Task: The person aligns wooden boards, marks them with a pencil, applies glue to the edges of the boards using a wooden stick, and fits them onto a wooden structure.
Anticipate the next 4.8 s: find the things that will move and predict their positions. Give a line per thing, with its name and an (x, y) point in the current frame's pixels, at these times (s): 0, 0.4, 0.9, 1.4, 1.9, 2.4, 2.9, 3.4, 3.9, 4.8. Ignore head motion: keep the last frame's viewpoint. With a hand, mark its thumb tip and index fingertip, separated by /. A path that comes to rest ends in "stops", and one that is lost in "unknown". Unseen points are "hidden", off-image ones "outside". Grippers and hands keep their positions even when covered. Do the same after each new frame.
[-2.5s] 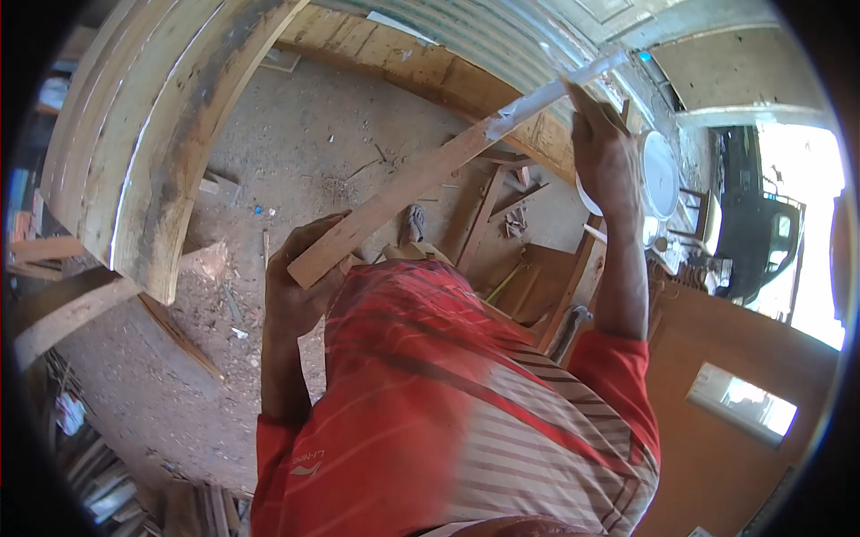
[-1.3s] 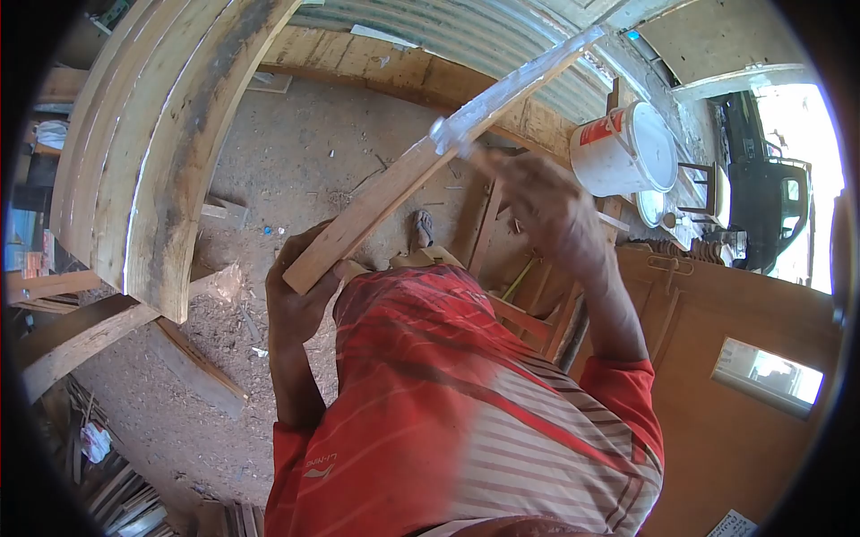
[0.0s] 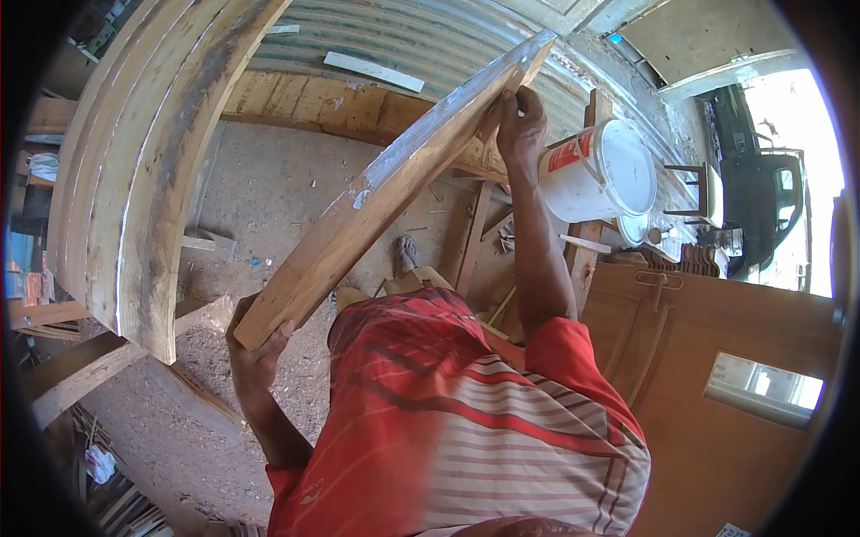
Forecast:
long wooden board: (400, 175) (391, 180) (388, 186) (404, 173) (432, 146) (443, 149) (437, 149) (427, 169) (407, 171) (401, 174)
thin wooden glue stick: (515, 83) (487, 109) (503, 124) (507, 182) (572, 179) (612, 179) (637, 180) (602, 212) (436, 207) (394, 226)
left hand: (290, 323)/(271, 300) (290, 324)/(272, 298) (291, 327)/(276, 294) (294, 324)/(274, 296) (348, 280)/(332, 241) (357, 283)/(341, 252) (353, 288)/(338, 271) (352, 281)/(348, 265) (345, 280)/(345, 261) (342, 281)/(340, 249)
right hand: (510, 95)/(515, 91) (496, 133)/(496, 109) (519, 159)/(499, 127) (548, 202)/(533, 180) (623, 174)/(619, 169) (613, 182)/(609, 176) (648, 185)/(643, 188) (606, 219)/(599, 199) (463, 235)/(437, 204) (429, 274)/(399, 240)

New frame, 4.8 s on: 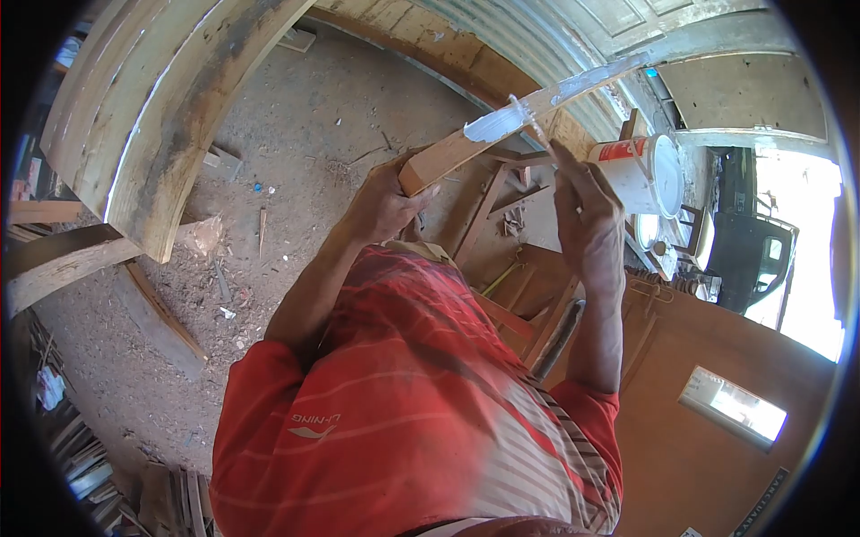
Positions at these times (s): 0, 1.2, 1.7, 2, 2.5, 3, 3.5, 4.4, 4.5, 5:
thin wooden glue stick: (544, 140) (461, 199) (459, 199) (492, 184) (551, 141) (575, 133) (576, 132) (460, 168) (450, 176) (493, 158)
right hand: (559, 192)/(548, 153) (501, 249)/(483, 202) (503, 251)/(485, 199) (526, 230)/(509, 180) (565, 189)/(559, 142) (579, 184)/(573, 134) (590, 174)/(586, 130) (499, 220)/(487, 165) (493, 221)/(480, 168) (531, 207)/(518, 150)

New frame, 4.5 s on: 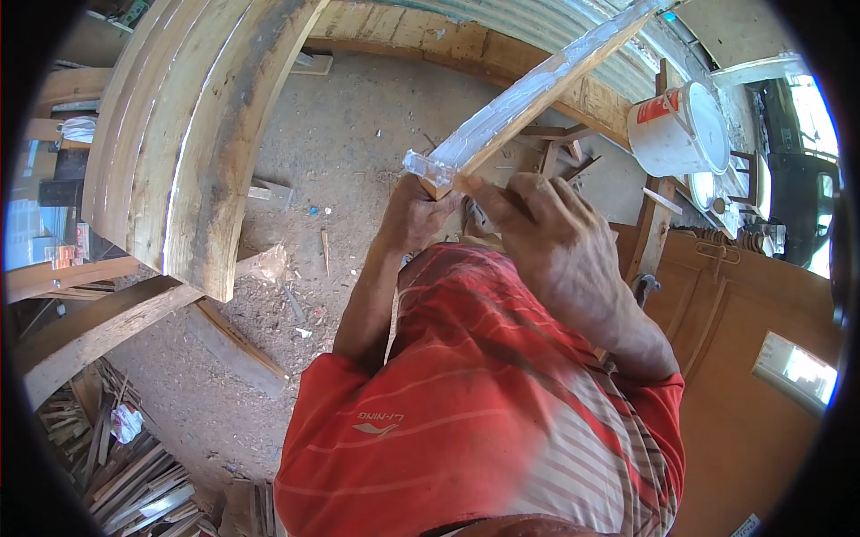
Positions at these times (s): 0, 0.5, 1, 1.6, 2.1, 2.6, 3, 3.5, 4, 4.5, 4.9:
long wooden board: (531, 97) (531, 96) (537, 90) (541, 90) (541, 88) (545, 86) (545, 85) (542, 85) (547, 83) (538, 87) (534, 84)
thin wooden glue stick: (464, 184) (507, 155) (602, 84) (597, 65) (591, 90) (592, 98) (629, 63) (616, 60) (645, 43) (603, 78) (659, 27)
left hand: (464, 189)/(466, 172) (468, 188)/(465, 165) (466, 190)/(462, 165) (466, 189)/(459, 158) (462, 190)/(455, 157) (464, 188)/(458, 160) (465, 188)/(458, 164) (468, 188)/(458, 164) (465, 188)/(458, 169) (461, 195)/(451, 179) (456, 197)/(443, 182)
right hand: (519, 221)/(491, 170) (560, 197)/(529, 141) (620, 122)/(596, 84) (628, 97)/(600, 58) (619, 123)/(599, 89) (626, 139)/(608, 93) (642, 97)/(630, 66) (632, 110)/(619, 69) (657, 64)/(640, 32) (642, 96)/(619, 65) (671, 41)/(659, 22)

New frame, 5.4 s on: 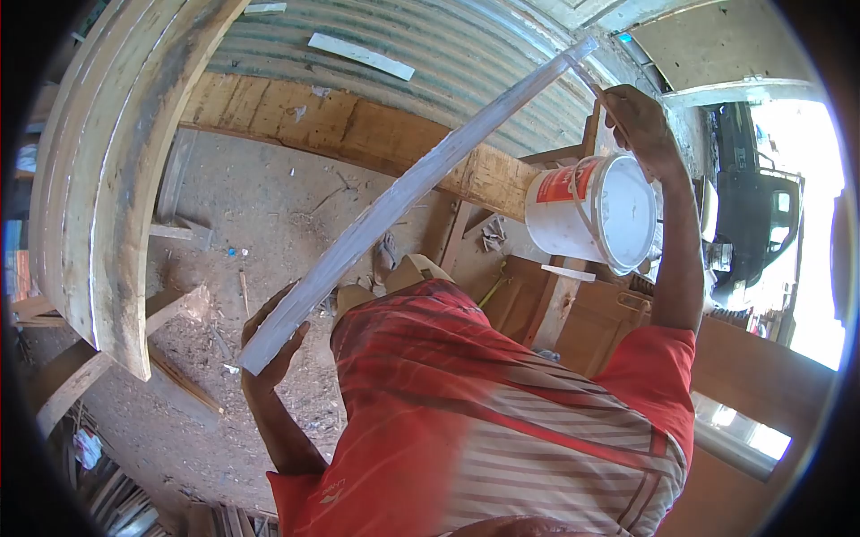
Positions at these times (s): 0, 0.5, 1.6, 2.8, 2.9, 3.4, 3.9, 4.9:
long wooden board: (414, 183) (416, 177) (369, 197) (392, 159) (395, 158) (389, 152) (360, 172) (358, 182)
thin wooden glue stick: (598, 91) (619, 67) (410, 228) (606, 201) (611, 204) (637, 217) (653, 180) (540, 114)
left hand: (308, 326)/(291, 299) (310, 335)/(290, 310) (264, 341)/(247, 314) (269, 319)/(251, 307) (270, 319)/(252, 309) (254, 330)/(240, 313) (227, 339)/(201, 313) (224, 335)/(206, 313)
right hand: (609, 96)/(603, 102) (615, 73)/(613, 68) (466, 249)/(424, 218) (611, 207)/(609, 208) (604, 214)/(600, 218) (645, 224)/(641, 229) (659, 192)/(647, 176) (547, 142)/(535, 113)

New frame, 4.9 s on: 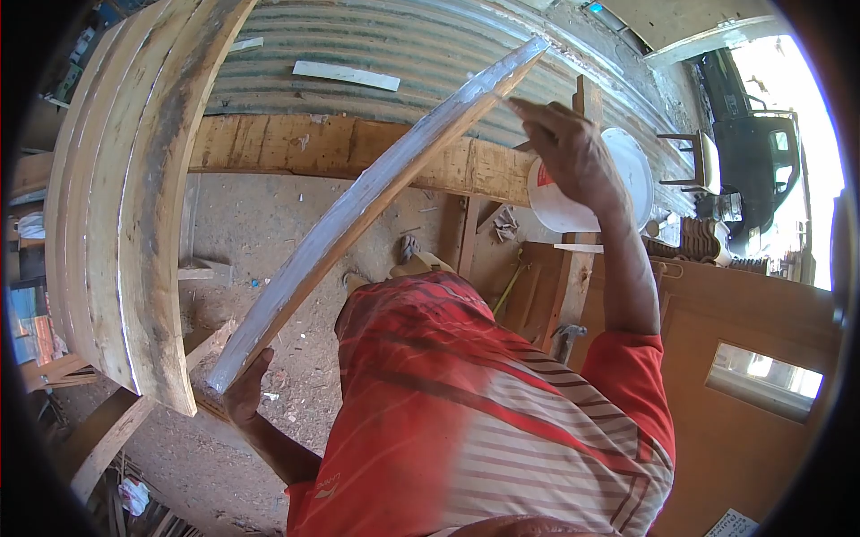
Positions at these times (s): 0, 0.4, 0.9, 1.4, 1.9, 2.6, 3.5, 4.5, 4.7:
long wooden board: (370, 196) (369, 196) (371, 194) (371, 195) (372, 197) (384, 208) (372, 202) (365, 199) (364, 196)
thin wooden glue stick: (521, 107) (522, 101) (562, 76) (565, 60) (538, 77) (568, 44) (527, 85) (527, 88) (559, 70)
right hand: (532, 131)/(517, 107) (538, 131)/(521, 110) (574, 90)/(564, 71) (570, 71)/(561, 56) (553, 97)/(539, 76) (584, 51)/(575, 44) (528, 109)/(533, 84) (552, 112)/(534, 84) (571, 93)/(553, 66)

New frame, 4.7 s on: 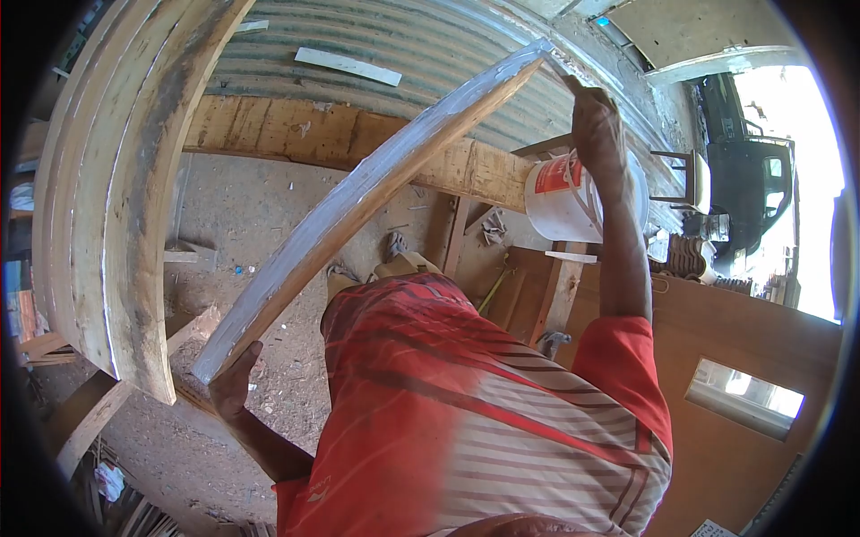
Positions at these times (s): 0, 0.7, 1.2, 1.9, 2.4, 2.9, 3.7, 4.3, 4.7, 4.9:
long wooden board: (363, 189) (368, 184) (363, 185) (352, 193) (348, 199) (351, 202) (325, 231) (298, 259) (303, 258) (310, 253)
thin wooden glue stick: (571, 82) (571, 69) (560, 74) (463, 137) (441, 164) (466, 141) (329, 256) (254, 355) (300, 304) (375, 224)
left hand: (255, 348)/(237, 332) (246, 374)/(224, 329) (250, 352)/(230, 331) (252, 346)/(236, 331) (256, 345)/(243, 334) (257, 346)/(245, 335) (260, 350)/(242, 328) stops
right hand: (580, 105)/(566, 77) (580, 85)/(569, 68) (572, 90)/(559, 69) (491, 160)/(467, 133) (489, 175)/(463, 147) (496, 171)/(472, 144) (372, 289)/(334, 265) (302, 362)/(257, 352) (355, 322)/(309, 300) (401, 266)/(381, 229)

